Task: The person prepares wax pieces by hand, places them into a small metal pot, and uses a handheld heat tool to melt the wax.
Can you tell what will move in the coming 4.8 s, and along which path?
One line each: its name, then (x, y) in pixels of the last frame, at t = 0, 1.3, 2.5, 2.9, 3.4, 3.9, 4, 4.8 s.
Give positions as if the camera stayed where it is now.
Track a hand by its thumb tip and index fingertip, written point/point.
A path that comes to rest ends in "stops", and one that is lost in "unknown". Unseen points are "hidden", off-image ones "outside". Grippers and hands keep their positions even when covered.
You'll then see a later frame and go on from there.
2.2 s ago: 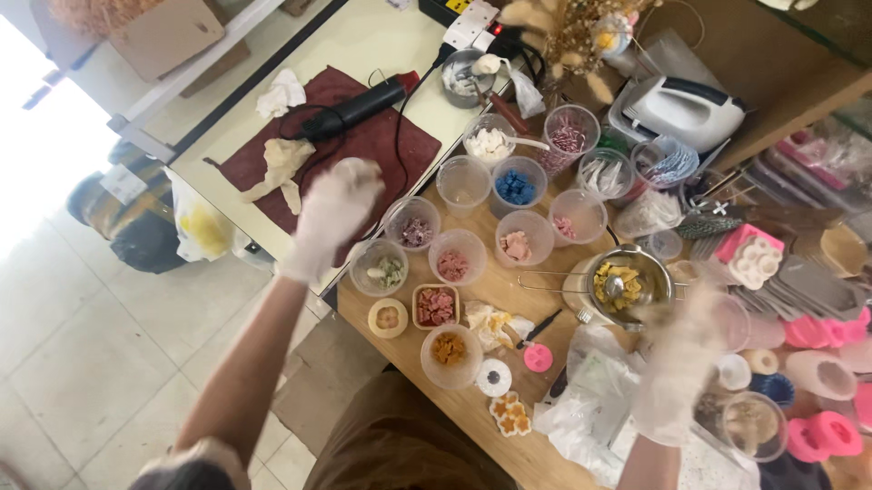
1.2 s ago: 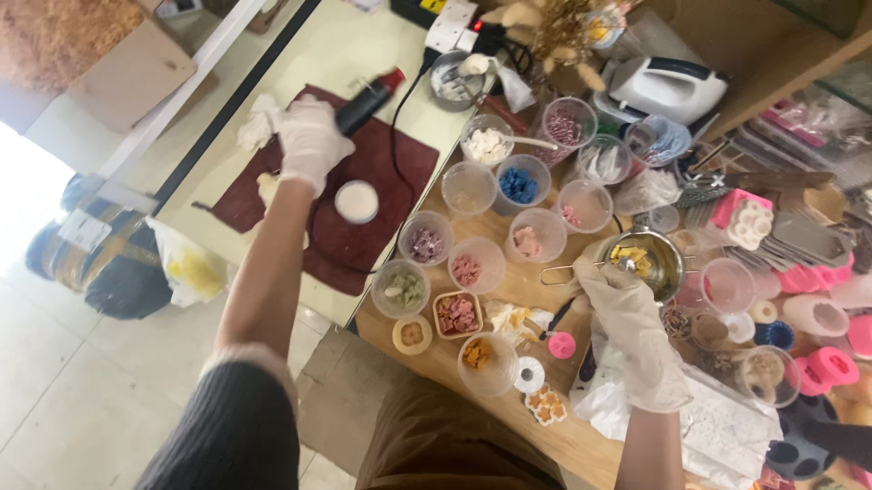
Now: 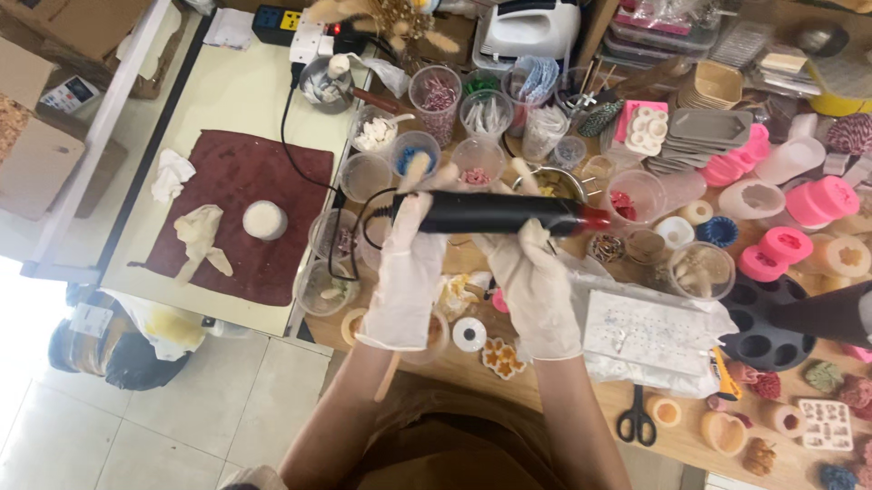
black heat gun with red nozzle: (493, 214) (474, 221) (469, 182) (465, 182) (459, 182) stops
small metal spoon: hidden hidden (562, 189) (555, 195) (555, 201) (552, 192) (550, 193) (547, 202)
left hand: (423, 200)/(427, 169) (455, 225)/(435, 206) (478, 192)/(458, 164) (476, 193)/(457, 170) (473, 192)/(456, 174) stops
right hand: (529, 228)/(520, 180) (520, 210)/(494, 199) (573, 186)/(584, 190) (576, 191)/(576, 197) (571, 195)/(572, 192) (569, 191)/(568, 181) (561, 192)/(568, 184) (565, 212)/(563, 199)

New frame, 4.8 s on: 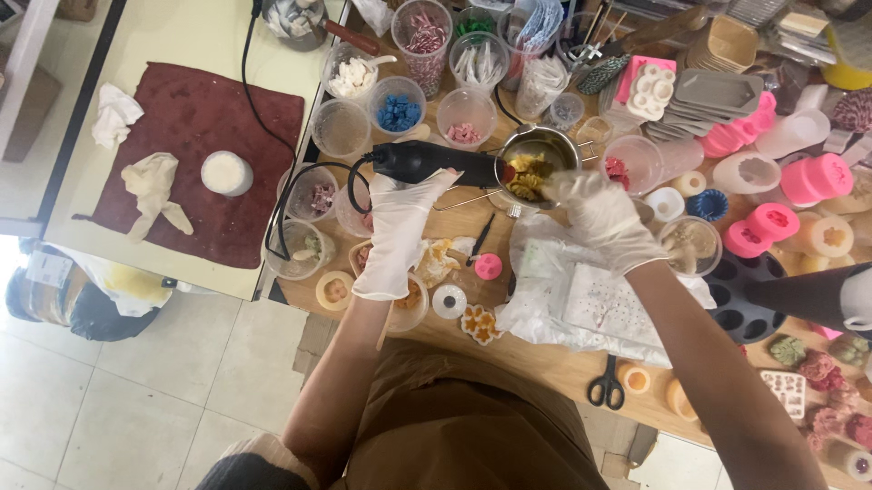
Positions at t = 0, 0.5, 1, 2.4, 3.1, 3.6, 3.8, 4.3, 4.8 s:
small metal spoon: (540, 185) (542, 173) (544, 162) (549, 174) (540, 182) (536, 187) (538, 175) (531, 180) (541, 166)
left hand: (451, 173)/(436, 153) (447, 175)/(431, 154) (449, 177)/(428, 144) (458, 181)/(445, 164) (454, 183)/(440, 163) (455, 184)/(443, 170) (455, 186)/(443, 171) (452, 186)/(442, 172) (448, 186)/(436, 169)
right hand: (557, 196)/(557, 181) (555, 181)/(563, 176) (564, 162)/(566, 157) (571, 170)/(567, 173) (551, 201)/(555, 191) (550, 204)/(552, 202) (549, 198)/(554, 187) (531, 211)/(550, 184) (553, 178)/(558, 171)

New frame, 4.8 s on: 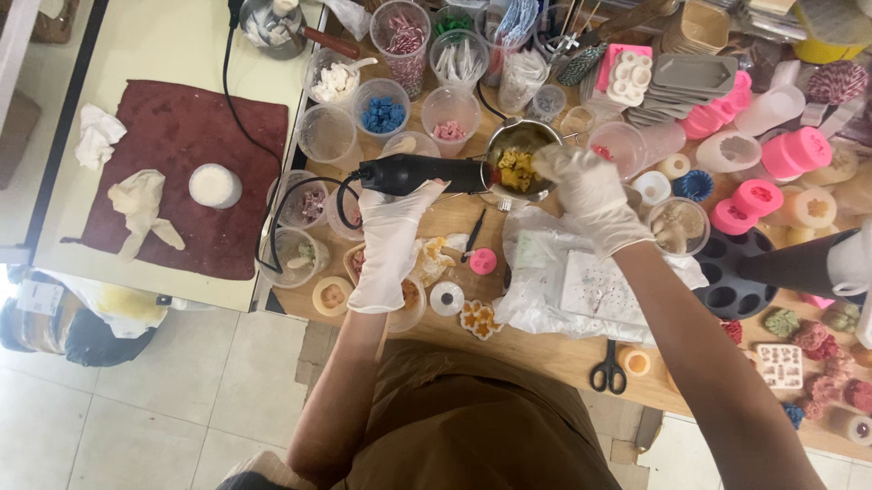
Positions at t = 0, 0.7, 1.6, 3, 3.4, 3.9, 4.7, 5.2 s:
black heat gun with red nozzle: (424, 176) (424, 174) (427, 173) (422, 179) (438, 152) (455, 161) (470, 157) (456, 160)
left hand: (437, 185)/(424, 169) (438, 185)/(425, 171) (439, 183)/(421, 160) (436, 188)/(418, 166) (456, 161)/(440, 134) (477, 168)/(457, 139) (493, 166)/(466, 130) (479, 170)/(450, 133)
right hand: (541, 171)/(545, 163) (548, 180)/(546, 177) (540, 182)/(542, 169) (550, 178)/(550, 169) (586, 195)/(604, 177) (641, 251)/(629, 262) (618, 260)/(614, 275) (611, 256)/(607, 269)

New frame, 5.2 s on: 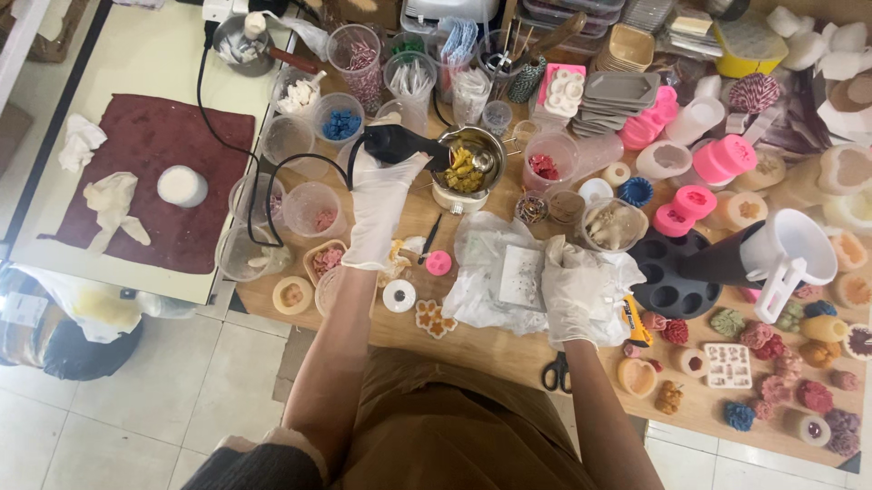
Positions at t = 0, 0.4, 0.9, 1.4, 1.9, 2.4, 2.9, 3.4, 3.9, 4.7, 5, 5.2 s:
black heat gun with red nozzle: (405, 147) (414, 153) (405, 153) (409, 153) (405, 151) (400, 147) (418, 131) (423, 143) (412, 124) stops
left hand: (425, 155)/(399, 124) (437, 164)/(422, 144) (425, 164)/(403, 130) (430, 162)/(413, 137) (426, 160)/(403, 131) (420, 156)/(394, 120) (439, 142)/(419, 117) (442, 158)/(426, 135) (433, 139)/(413, 108) (439, 140)/(424, 117) stops

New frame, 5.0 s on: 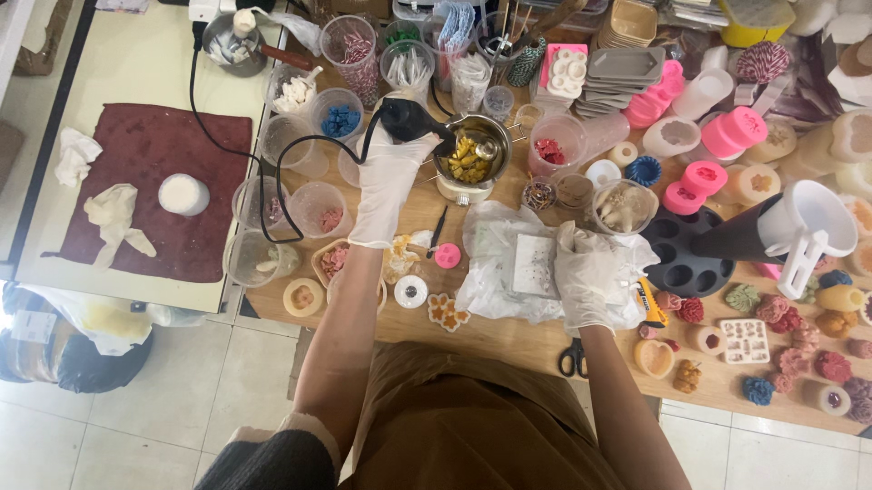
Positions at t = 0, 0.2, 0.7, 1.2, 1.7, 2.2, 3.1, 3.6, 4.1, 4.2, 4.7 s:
black heat gun with red nozzle: (414, 124) (414, 124) (415, 124) (413, 124) (414, 126) (414, 126) (416, 128) (397, 136) (387, 145) (385, 143) (393, 142)
small metal spoon: (488, 148) (488, 148) (488, 148) (488, 148) (488, 148) (488, 148) (488, 148) (488, 148) (460, 159) (473, 154) (477, 143)
left hand: (436, 138)/(418, 109) (437, 138)/(418, 111) (437, 138)/(418, 112) (436, 139)/(418, 115) (436, 140)/(415, 112) (436, 140)/(419, 118) (440, 142)/(417, 111) (422, 148)/(394, 109) (407, 154)/(376, 119) (407, 154)/(376, 118) (413, 151)/(386, 117)
right hand: (567, 223)/(567, 251) (567, 224)/(567, 249) (567, 222)/(567, 247) (566, 223)/(565, 240) (566, 223)/(567, 248) (566, 222)/(567, 246) (566, 222)/(566, 241) (501, 209)/(509, 212) (468, 175)/(469, 176) (478, 161)/(480, 171) (509, 147)/(520, 142)

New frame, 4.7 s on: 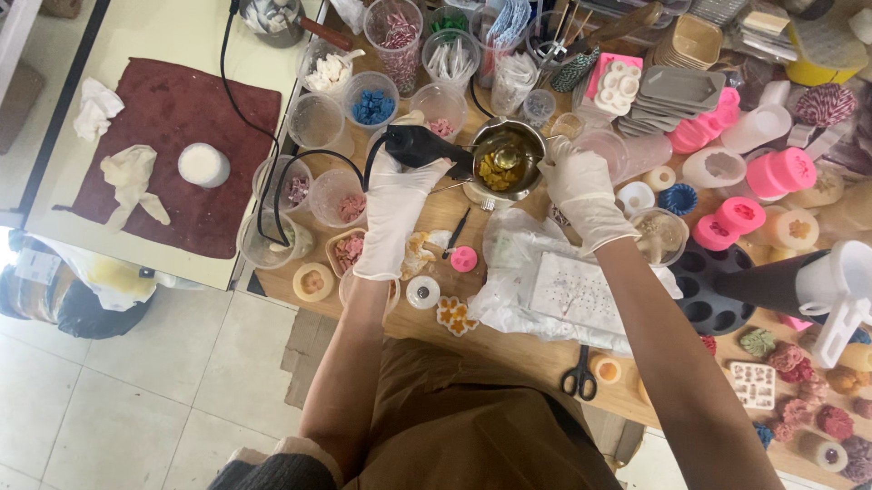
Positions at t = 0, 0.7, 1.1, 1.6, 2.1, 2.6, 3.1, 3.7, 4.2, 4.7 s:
right hand: (544, 165)/(556, 160) (525, 160)/(530, 157) (516, 155)/(514, 151) (510, 156)/(510, 150) (509, 154)/(510, 148) (522, 153)/(524, 148) (522, 150)/(520, 142) (515, 153)/(514, 146) (522, 145)/(523, 141) (541, 142)/(540, 150)

